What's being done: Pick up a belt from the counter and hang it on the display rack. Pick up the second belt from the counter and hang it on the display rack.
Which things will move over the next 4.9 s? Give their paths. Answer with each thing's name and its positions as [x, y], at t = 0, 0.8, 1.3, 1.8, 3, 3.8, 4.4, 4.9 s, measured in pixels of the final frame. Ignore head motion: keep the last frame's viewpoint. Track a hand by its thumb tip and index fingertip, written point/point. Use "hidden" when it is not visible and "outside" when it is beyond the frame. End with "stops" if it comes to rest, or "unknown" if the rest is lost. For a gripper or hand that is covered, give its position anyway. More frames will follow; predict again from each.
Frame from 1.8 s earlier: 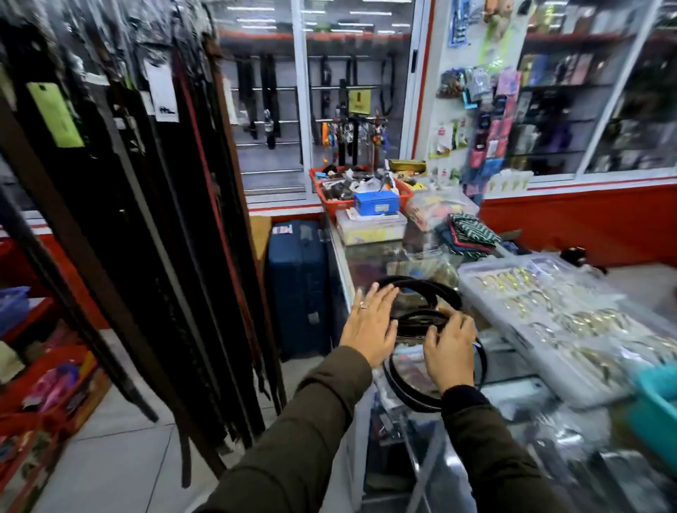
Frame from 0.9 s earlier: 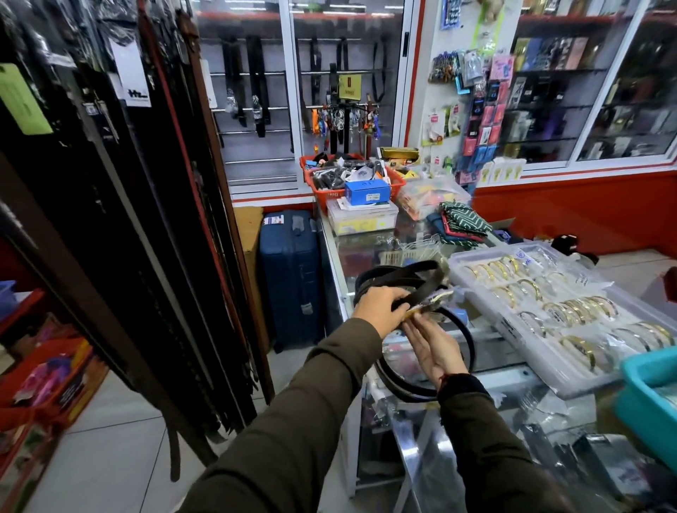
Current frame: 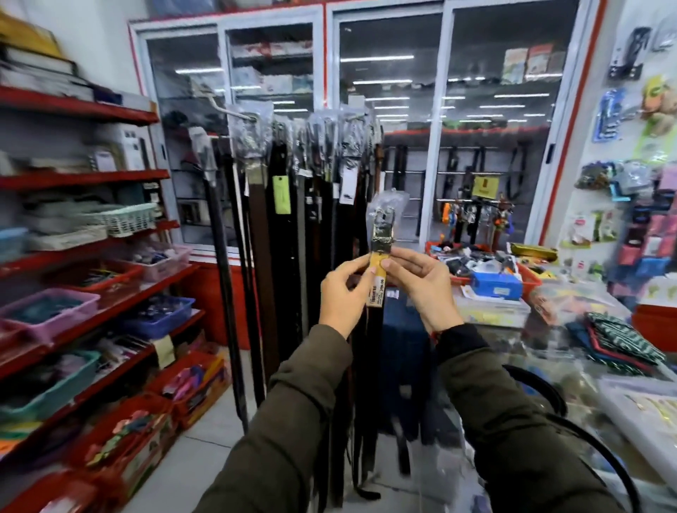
dark leather belt with yellow barcode tag: [372, 338] [215, 259] [229, 257] [243, 279] stops
dark brown belt with yellow tag: [603, 455] hidden hidden hidden [564, 468] [527, 432] [420, 403] [321, 354]
left hand: [372, 269]/[371, 257] [206, 147]/[208, 145] [208, 149]/[214, 154] [231, 185]/[221, 163] [528, 468]/[533, 440] [589, 481]/[587, 473] [434, 334]/[429, 326] [322, 264]/[320, 258]
right hand: [385, 263]/[388, 250] [222, 140]/[226, 137] [223, 141]/[225, 142] [264, 177]/[261, 168] [590, 499]/[620, 476] [610, 495]/[595, 488] [446, 332]/[447, 319] [334, 265]/[335, 247]

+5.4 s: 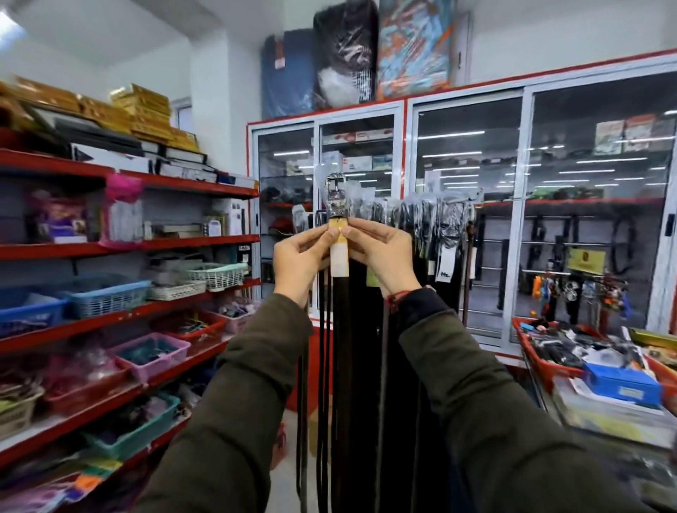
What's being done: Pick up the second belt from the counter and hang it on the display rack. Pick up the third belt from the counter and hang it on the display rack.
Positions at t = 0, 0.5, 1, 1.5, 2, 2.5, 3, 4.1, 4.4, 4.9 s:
dark brown belt with yellow tag: [342, 349] [330, 346] [385, 316] stops
black belt with plastic-wrapped buckle: outside outside outside outside outside outside outside [458, 363] [470, 355] [453, 342]
left hand: [334, 233]/[331, 229] [332, 232]/[331, 234] [340, 278]/[343, 254] [477, 414]/[486, 391] outside outside [602, 503]/[599, 492] [475, 262]/[466, 255] [477, 250]/[471, 249] [464, 259]/[454, 237]
right hand: [347, 233]/[347, 225] [342, 236]/[343, 232] [376, 279]/[373, 260] [527, 422]/[550, 404] outside outside outside/[632, 509] [489, 267]/[487, 259] [496, 245]/[485, 251] [494, 253]/[511, 219]

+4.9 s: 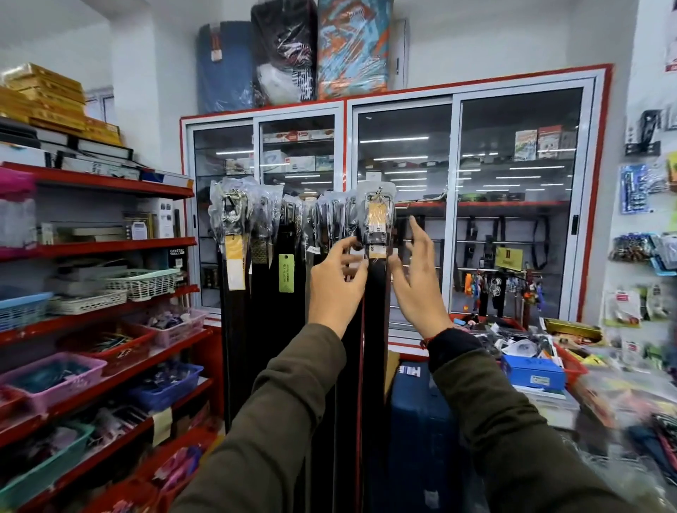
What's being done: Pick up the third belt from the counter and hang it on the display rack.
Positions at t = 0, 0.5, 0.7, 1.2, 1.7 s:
left hand: [364, 261]/[356, 237] [354, 258]/[349, 210] [355, 256]/[350, 210] [224, 238]/[211, 195] [243, 249]/[233, 210]
right hand: [392, 254]/[409, 219] [368, 251]/[374, 213] [366, 250]/[372, 212] [276, 238]/[295, 200] [251, 248]/[252, 215]

